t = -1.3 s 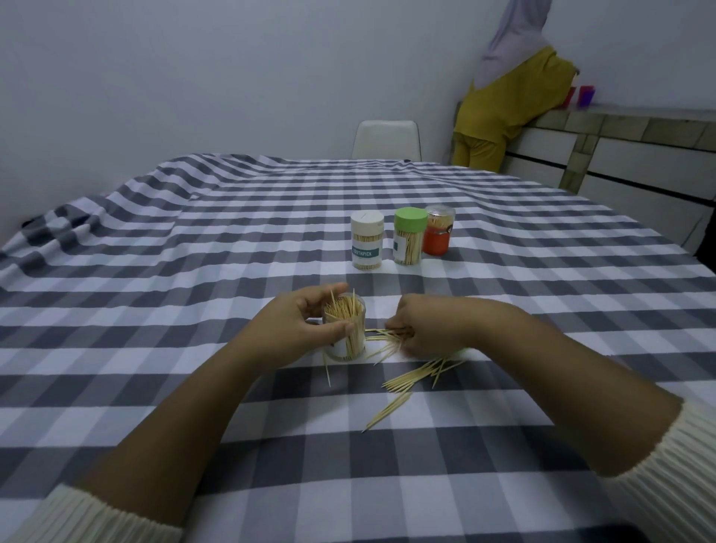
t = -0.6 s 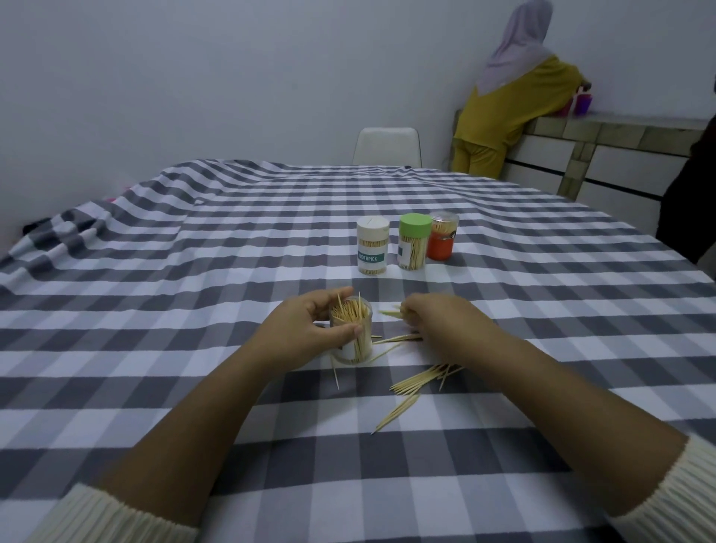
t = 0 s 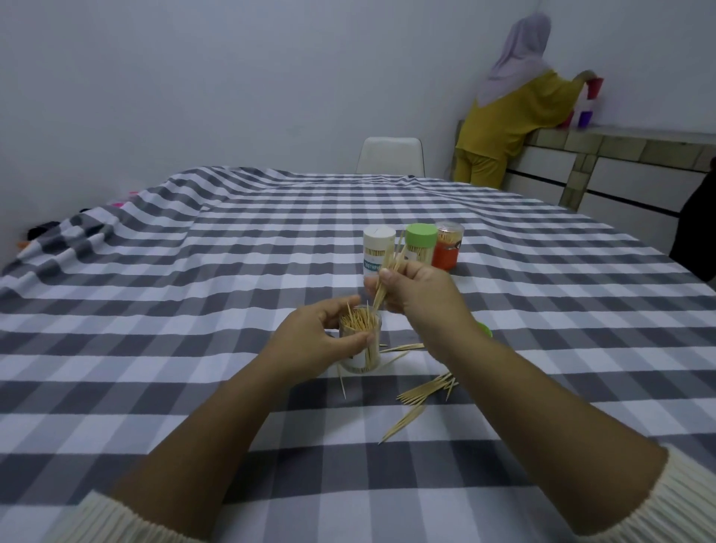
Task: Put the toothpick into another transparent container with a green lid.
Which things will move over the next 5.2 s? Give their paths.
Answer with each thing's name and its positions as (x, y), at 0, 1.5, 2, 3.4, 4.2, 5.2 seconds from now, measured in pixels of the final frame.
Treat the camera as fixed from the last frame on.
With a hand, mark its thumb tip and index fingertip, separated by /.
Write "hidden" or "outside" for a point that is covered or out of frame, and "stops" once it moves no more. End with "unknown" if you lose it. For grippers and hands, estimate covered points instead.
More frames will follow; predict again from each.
thick bunch of toothpicks: (425, 391) (425, 391) (424, 381) (428, 363) (414, 358) (409, 271)
right hand: (383, 268)/(370, 271) (461, 366)/(433, 329) (445, 358)/(430, 352) (418, 346)/(406, 319) (418, 365)/(403, 360) (403, 263)/(390, 264)

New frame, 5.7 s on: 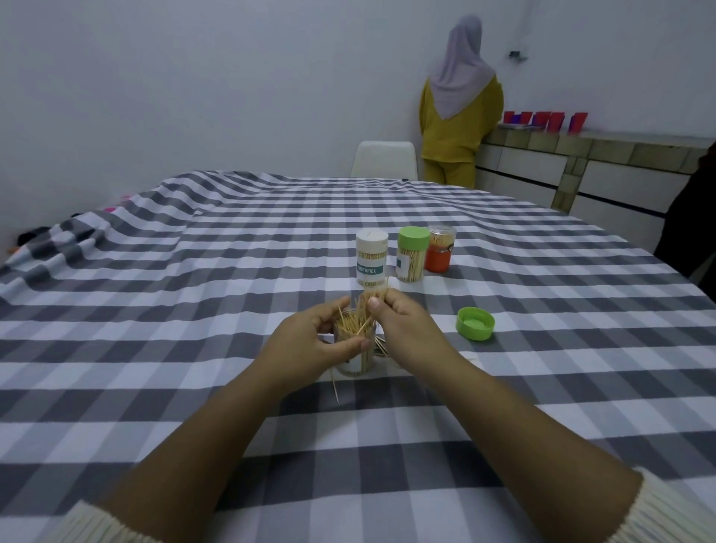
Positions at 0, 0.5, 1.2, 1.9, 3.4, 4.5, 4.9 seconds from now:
clear toothpick container: (355, 344) (355, 343) (355, 344) (344, 341) (315, 325) stops
bunch of toothpicks: (383, 347) (383, 347) (383, 347) (396, 353) (365, 356) (409, 356) (384, 359)
left hand: (367, 335)/(350, 287) (367, 336)/(350, 288) (365, 336)/(351, 289) (352, 334)/(341, 285) (323, 318)/(304, 273) (325, 316)/(306, 280) (323, 314)/(306, 279)
right hand: (371, 294)/(356, 294) (383, 306)/(368, 286) (361, 310)/(355, 300) (421, 355)/(404, 361) (369, 349)/(364, 353) (312, 378)/(306, 375) (382, 355)/(374, 341)

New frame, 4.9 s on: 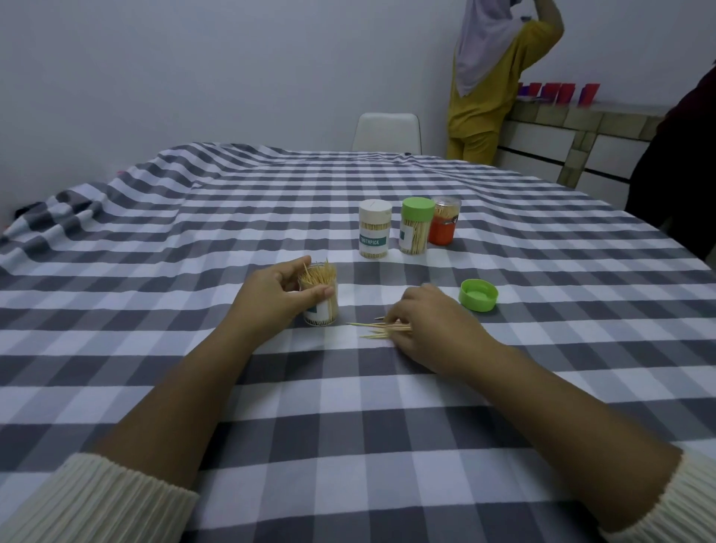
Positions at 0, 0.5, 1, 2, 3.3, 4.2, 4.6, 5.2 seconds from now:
clear toothpick container: (319, 294) (322, 296) (340, 302) (347, 307) (321, 297) (317, 296) (357, 309) (359, 310)
bunch of toothpicks: (387, 328) (380, 326) (409, 291) (357, 272) hidden hidden hidden hidden
small bunch of toothpicks: hidden hidden (381, 326) (381, 326) (355, 329) (365, 301) (403, 247) (366, 270)
left hand: (326, 284)/(308, 249) (330, 285)/(312, 251) (347, 293)/(331, 257) (360, 295)/(339, 259) (330, 284)/(311, 251) (329, 284)/(307, 249) (369, 299)/(349, 260) (372, 300)/(352, 258)
right hand: (385, 324)/(377, 311) (398, 329)/(386, 320) (411, 296)/(405, 302) (363, 246)/(360, 222) (365, 327)/(360, 329) (372, 306)/(383, 303) (401, 235)/(389, 242) (371, 254)/(368, 235)

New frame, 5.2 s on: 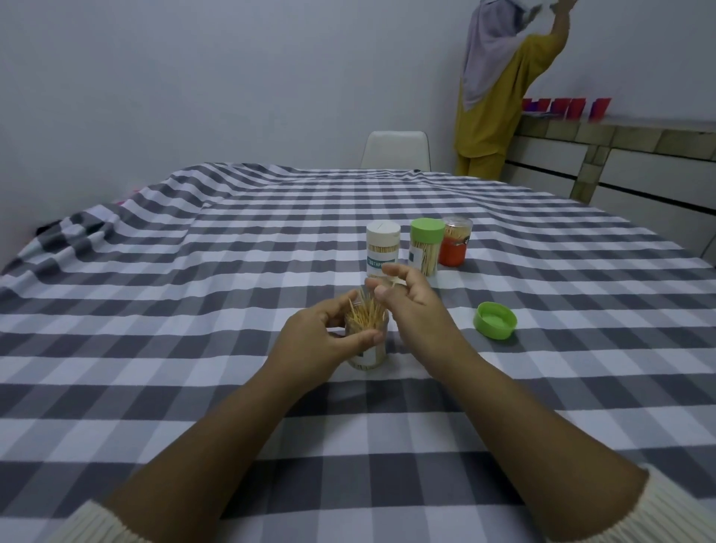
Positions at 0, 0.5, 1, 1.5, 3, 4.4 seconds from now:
green lid: (494, 320) (494, 320) (494, 320) (494, 320) (378, 304) (376, 301)
left hand: (379, 329)/(359, 283) (372, 334)/(358, 285) (373, 325)/(359, 282) (375, 329)/(354, 283) (390, 344)/(373, 290) (384, 332)/(358, 270)
right hand: (378, 280)/(375, 260) (365, 296)/(355, 288) (361, 317)/(352, 289) (368, 315)/(361, 300) (374, 323)/(380, 289) (358, 313)/(376, 275)

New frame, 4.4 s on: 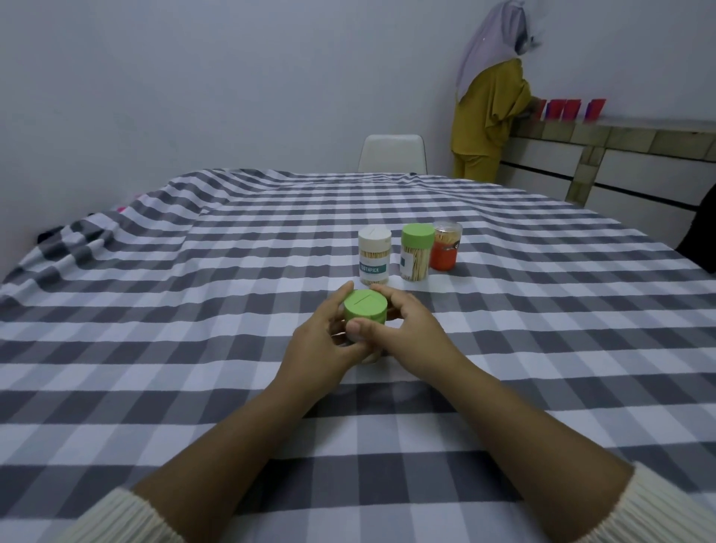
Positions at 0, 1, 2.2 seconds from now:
clear toothpick container: (366, 334) (334, 256) (333, 255)
green lid: (366, 307) (333, 233) (333, 234)
orange toothpick holder: (445, 247) (445, 239) (426, 247)
green-lidded toothpick jar: (416, 252) (405, 252) (398, 250)
left hand: (374, 336)/(349, 275) (377, 271)/(302, 220) (380, 268)/(296, 224)
right hand: (348, 318)/(367, 281) (409, 261)/(429, 244) (392, 271)/(441, 241)

